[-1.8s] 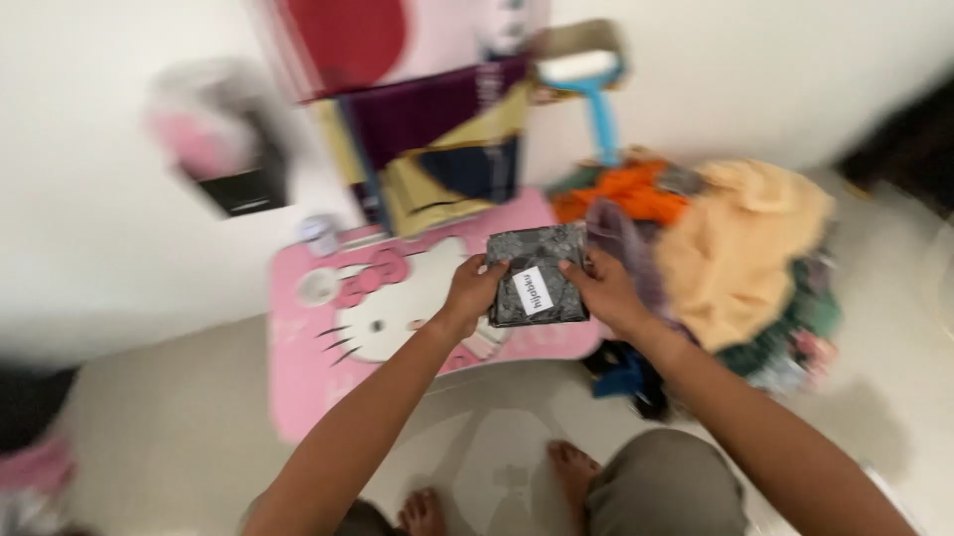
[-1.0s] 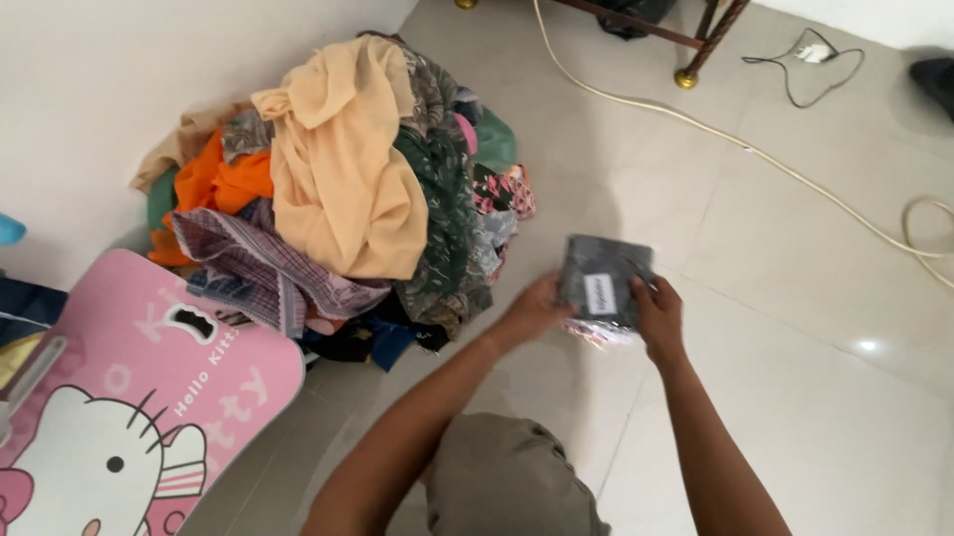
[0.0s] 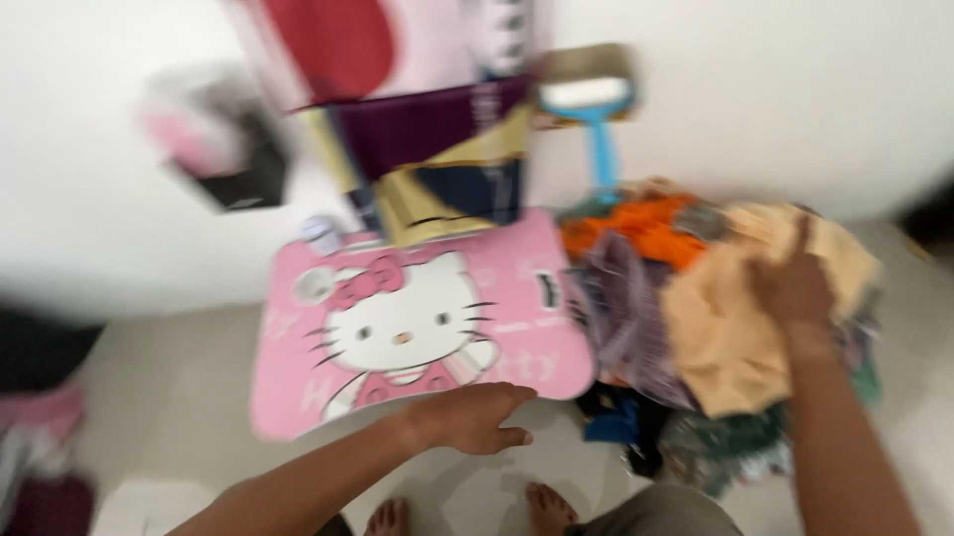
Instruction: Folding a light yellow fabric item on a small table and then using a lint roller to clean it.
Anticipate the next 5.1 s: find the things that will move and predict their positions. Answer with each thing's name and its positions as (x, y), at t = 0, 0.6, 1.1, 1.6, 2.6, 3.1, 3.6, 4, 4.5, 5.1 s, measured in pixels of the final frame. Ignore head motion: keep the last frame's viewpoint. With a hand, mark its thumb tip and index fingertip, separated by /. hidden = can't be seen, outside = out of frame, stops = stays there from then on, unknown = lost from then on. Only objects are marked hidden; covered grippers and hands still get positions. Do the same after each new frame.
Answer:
light yellow fabric: (738, 305) (580, 369) outside (310, 460) (253, 479) (271, 473) (287, 458) (269, 490) (264, 492) (222, 504)
left hand: (521, 438)/(529, 392) (465, 415)/(479, 357) (490, 442)/(520, 367) (432, 369)/(425, 363) (434, 333)/(448, 321) (426, 334)/(440, 329) (425, 324)/(440, 321) (442, 335)/(450, 336) (452, 349)/(459, 338) (450, 354)/(434, 367)

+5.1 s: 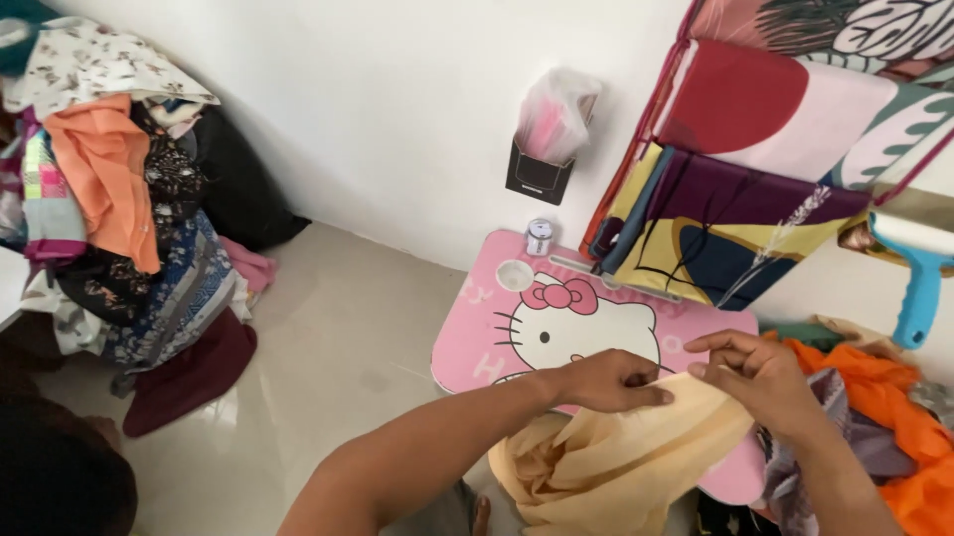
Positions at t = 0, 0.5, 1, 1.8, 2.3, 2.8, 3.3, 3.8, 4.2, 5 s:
light yellow fabric: (619, 462) (640, 452) (692, 435) (619, 464) (637, 440) (649, 425) (618, 462) (617, 457) (612, 450) (625, 452)
left hand: (662, 398)/(631, 403) (631, 396)/(630, 398) (612, 378)/(621, 375) (632, 389)/(652, 381) (610, 380)/(624, 378) (609, 352)/(614, 354) (648, 364)/(659, 359) (629, 370)/(638, 363) (624, 354)/(636, 349) (632, 346)/(639, 351)
right hand: (695, 373)/(686, 353) (743, 373)/(736, 350) (869, 337)/(871, 321) (639, 405)/(640, 367) (747, 369)/(744, 353) (805, 330)/(813, 318) (642, 386)/(640, 337) (656, 384)/(652, 378) (669, 379)/(670, 372) (670, 366)/(668, 325)

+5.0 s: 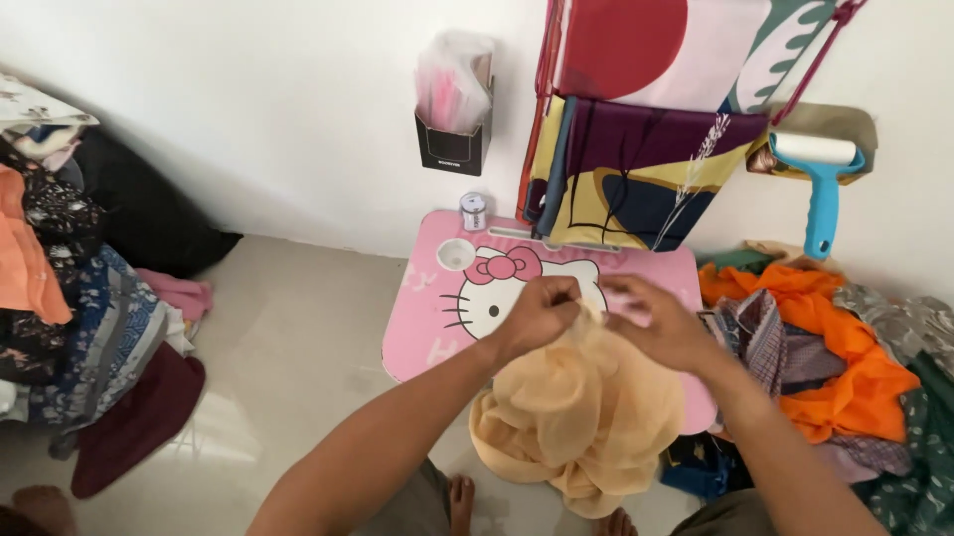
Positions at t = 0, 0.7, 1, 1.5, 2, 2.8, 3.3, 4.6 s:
light yellow fabric: (578, 409) (549, 415) (557, 417) (586, 381) (588, 396) (583, 377) (596, 379) (627, 385)
left hand: (572, 307)/(579, 310) (576, 308)/(580, 307) (575, 320)/(579, 325) (589, 325)/(575, 339) (542, 312)/(546, 315) (552, 304)/(556, 313) (568, 306)/(533, 318) (589, 319)/(579, 326)
right hand: (608, 319)/(602, 280) (596, 311)/(591, 303) (611, 307)/(606, 310) (763, 246)/(759, 243) (711, 285)/(705, 268) (713, 265)/(713, 266) (746, 255)/(747, 258) (796, 240)/(796, 243)

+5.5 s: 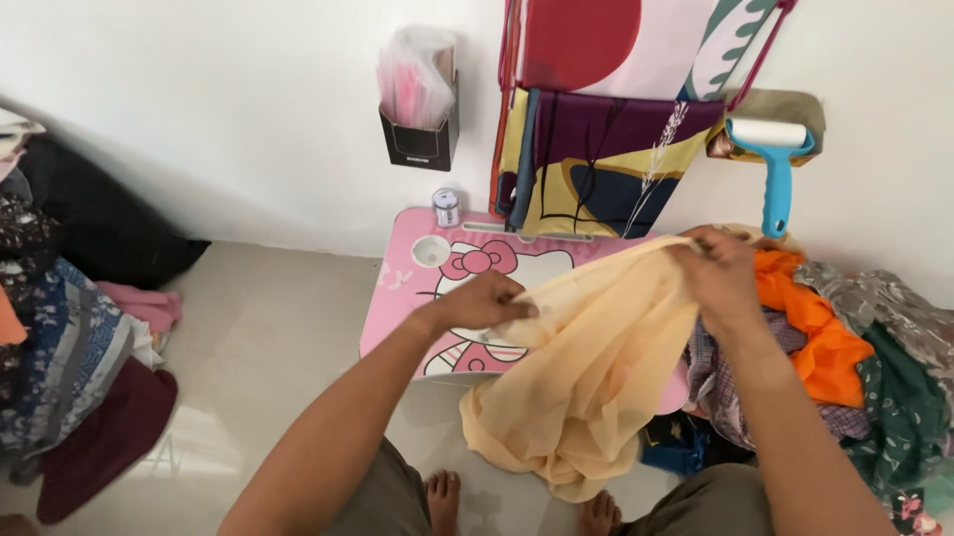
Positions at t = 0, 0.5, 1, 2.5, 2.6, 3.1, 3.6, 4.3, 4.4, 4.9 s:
light yellow fabric: (584, 365) (582, 362) (554, 391) (551, 406) (552, 404) (552, 406) (553, 408) (548, 416) (551, 419) (540, 423)
left hand: (524, 315)/(518, 321) (491, 257)/(505, 252) (520, 273)/(526, 263) (551, 290)/(557, 257) (552, 287)/(559, 255) (548, 289)/(559, 240) (560, 292)/(555, 253) (577, 306)/(571, 282) (583, 307)/(575, 289) (574, 321)/(576, 319)
right hand: (671, 249)/(671, 244) (685, 255)/(688, 248) (612, 269)/(611, 254) (572, 296)/(564, 281) (568, 295)/(563, 283) (560, 291)/(559, 281) (569, 291)/(568, 282) (568, 284)/(573, 276) (566, 283)/(570, 275) (559, 295)/(560, 286)

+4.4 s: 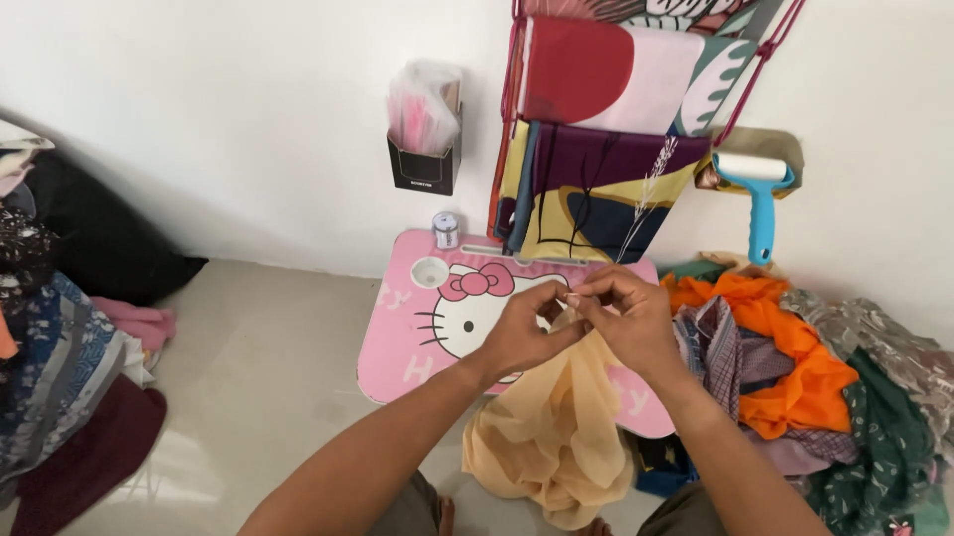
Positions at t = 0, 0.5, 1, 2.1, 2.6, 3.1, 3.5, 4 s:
light yellow fabric: (555, 432) (544, 436) (539, 435) (648, 338) (648, 341) (634, 337) (588, 359) (527, 387)
left hand: (586, 322)/(578, 304) (578, 335)/(580, 334) (574, 346)/(575, 359) (493, 331)/(533, 269) (485, 298)/(519, 259) (485, 299)/(526, 281) (483, 291)/(512, 269) (491, 301)/(518, 296)
right hand: (570, 298)/(574, 291) (564, 310)/(565, 301) (565, 319)/(568, 312) (894, 297)/(924, 166) unknown

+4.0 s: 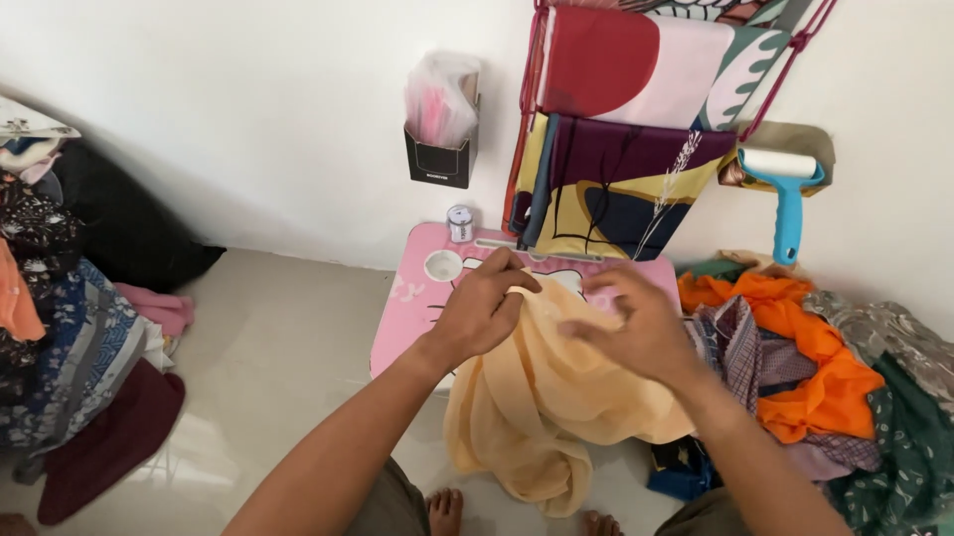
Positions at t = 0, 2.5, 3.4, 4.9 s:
light yellow fabric: (544, 387) (665, 342) (544, 382) (560, 387)
left hand: (510, 299)/(538, 295) (484, 322)/(506, 305) (507, 323)/(535, 319) (548, 335)/(534, 313)
right hand: (560, 327)/(579, 284) (902, 243)/(892, 243) (555, 354)/(555, 320) (581, 331)/(565, 318)

